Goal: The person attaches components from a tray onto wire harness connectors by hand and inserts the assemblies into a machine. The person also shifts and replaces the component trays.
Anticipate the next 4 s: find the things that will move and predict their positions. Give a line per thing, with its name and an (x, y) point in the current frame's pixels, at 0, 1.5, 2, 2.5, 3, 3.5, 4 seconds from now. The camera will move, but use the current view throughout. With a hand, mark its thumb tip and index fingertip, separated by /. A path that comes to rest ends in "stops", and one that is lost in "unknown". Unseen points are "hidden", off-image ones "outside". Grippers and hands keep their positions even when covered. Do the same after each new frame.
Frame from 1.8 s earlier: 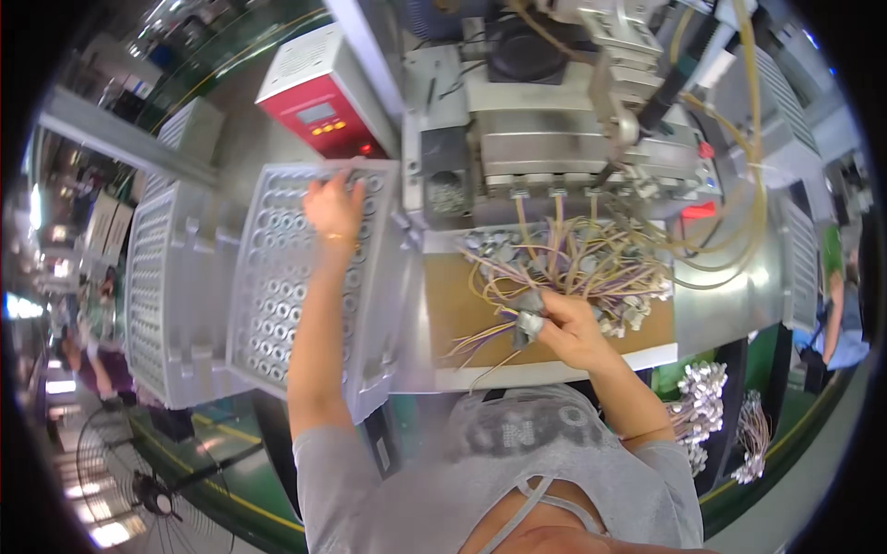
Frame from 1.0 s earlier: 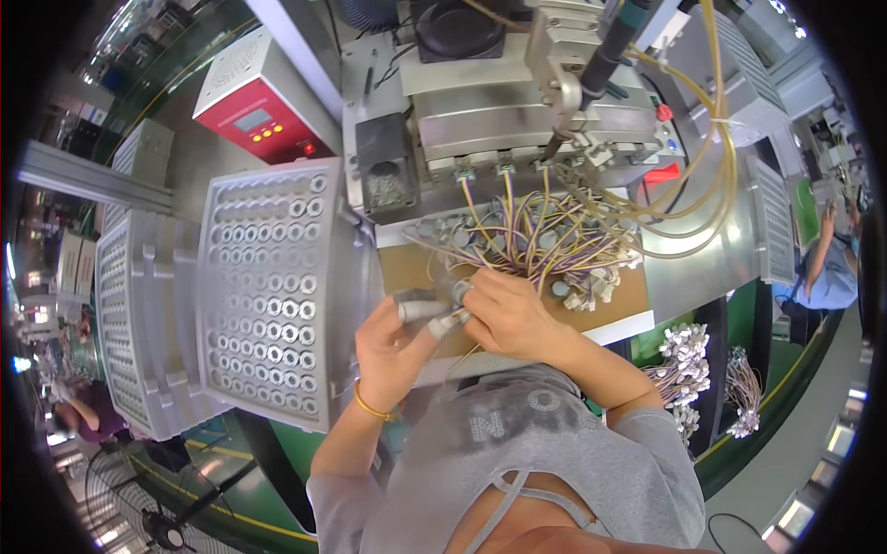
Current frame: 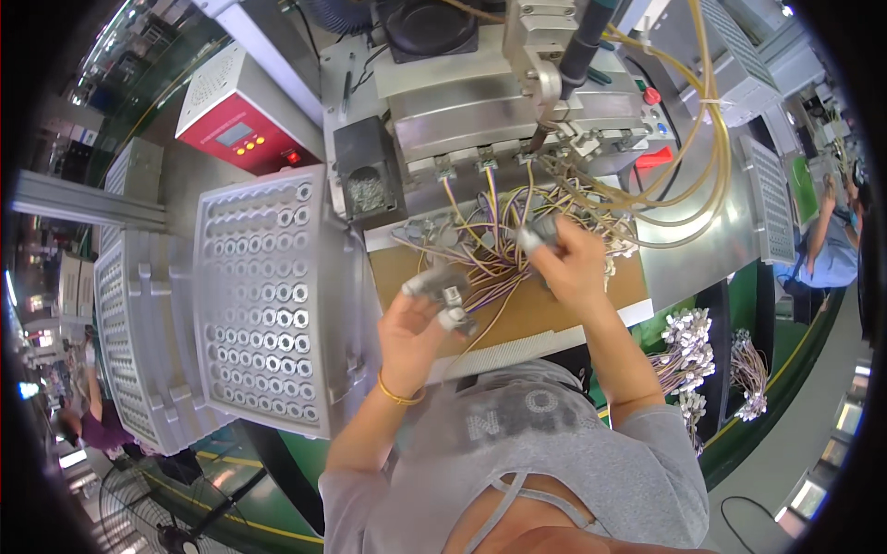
yellow and purple wire harness: (521, 263) (529, 283) (556, 260) (583, 232) (576, 185) stops
yellow and purple wire harness: hidden hidden hidden hidden hidden (445, 331) (471, 286)
small round metal component: (452, 295) (507, 308) (555, 255) (563, 202) (568, 149) stops
small round metal component: hidden hidden hidden hidden hidden (272, 217) (360, 271)
left hand: (454, 311)/(440, 270) (490, 318)/(493, 289) (518, 300)/(515, 268) (494, 334)/(498, 320) (372, 339)/(377, 323) (281, 215)/(266, 209) (365, 273)/(358, 243)
right hand: (529, 241)/(532, 231) (516, 313)/(535, 308) (556, 248)/(554, 244) (607, 169)/(603, 178) (595, 242)/(589, 226) (467, 344)/(450, 328) (480, 288)/(475, 281)

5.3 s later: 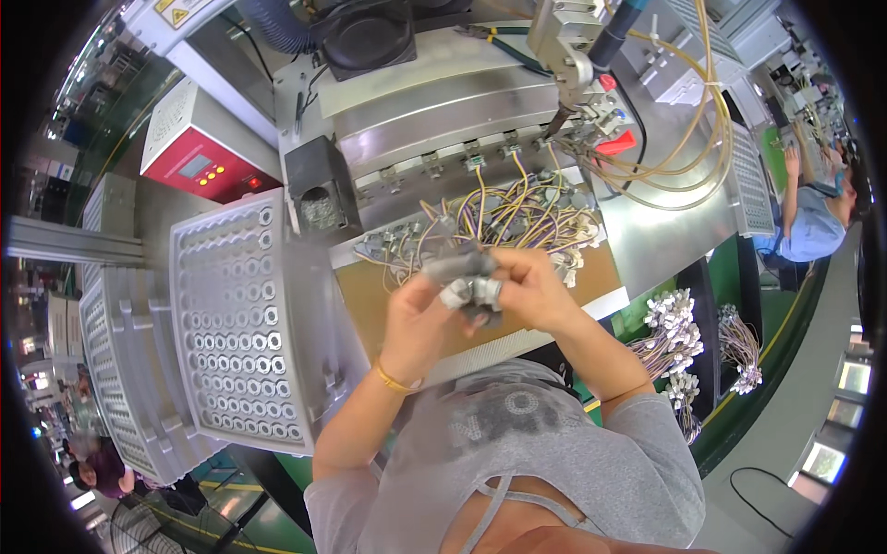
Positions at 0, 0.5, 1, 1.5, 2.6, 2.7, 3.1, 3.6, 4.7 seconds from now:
yellow and purple wire harness: (482, 277) (556, 219) (569, 213) (558, 206) hidden hidden hidden hidden hidden
yellow and purple wire harness: hidden hidden hidden hidden (390, 322) (388, 315) (400, 298) (410, 302) (415, 284)
small round metal component: (470, 289) (583, 170) (598, 171) (575, 158) hidden hidden hidden hidden hidden
small round metal component: hidden hidden hidden hidden (232, 253) (242, 244) (250, 242) (377, 319) (392, 291)
small round metal component: hidden hidden hidden hidden hidden hidden hidden (392, 342) (409, 321)
left hand: (458, 290)/(469, 260) (480, 286)/(473, 252) (367, 323)/(364, 306) (414, 334)/(417, 320) (240, 253)/(234, 242) (250, 237)/(240, 234) (262, 244)/(247, 245) (386, 335)/(368, 297) (390, 318)/(397, 288)
right hand: (474, 287)/(470, 282) (595, 151)/(589, 155) (607, 157)/(603, 155) (592, 146)/(586, 142) (403, 330)/(399, 320) (402, 326)/(400, 316) (402, 299)/(393, 297) (404, 310)/(406, 304) (403, 296)/(393, 294)

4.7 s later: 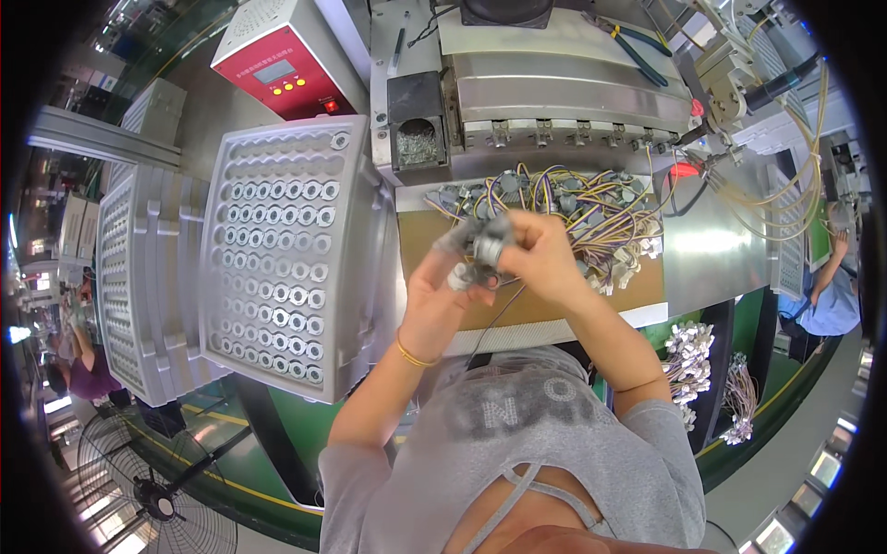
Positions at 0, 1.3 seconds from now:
yellow and purple wire harness: (502, 242) (508, 184)
small round metal component: (481, 242) (501, 138)
small round metal component: (484, 278) (428, 294)
left hand: (466, 271)/(478, 242) (410, 295)/(410, 279)
right hand: (485, 251)/(474, 247) (454, 294)/(442, 278)

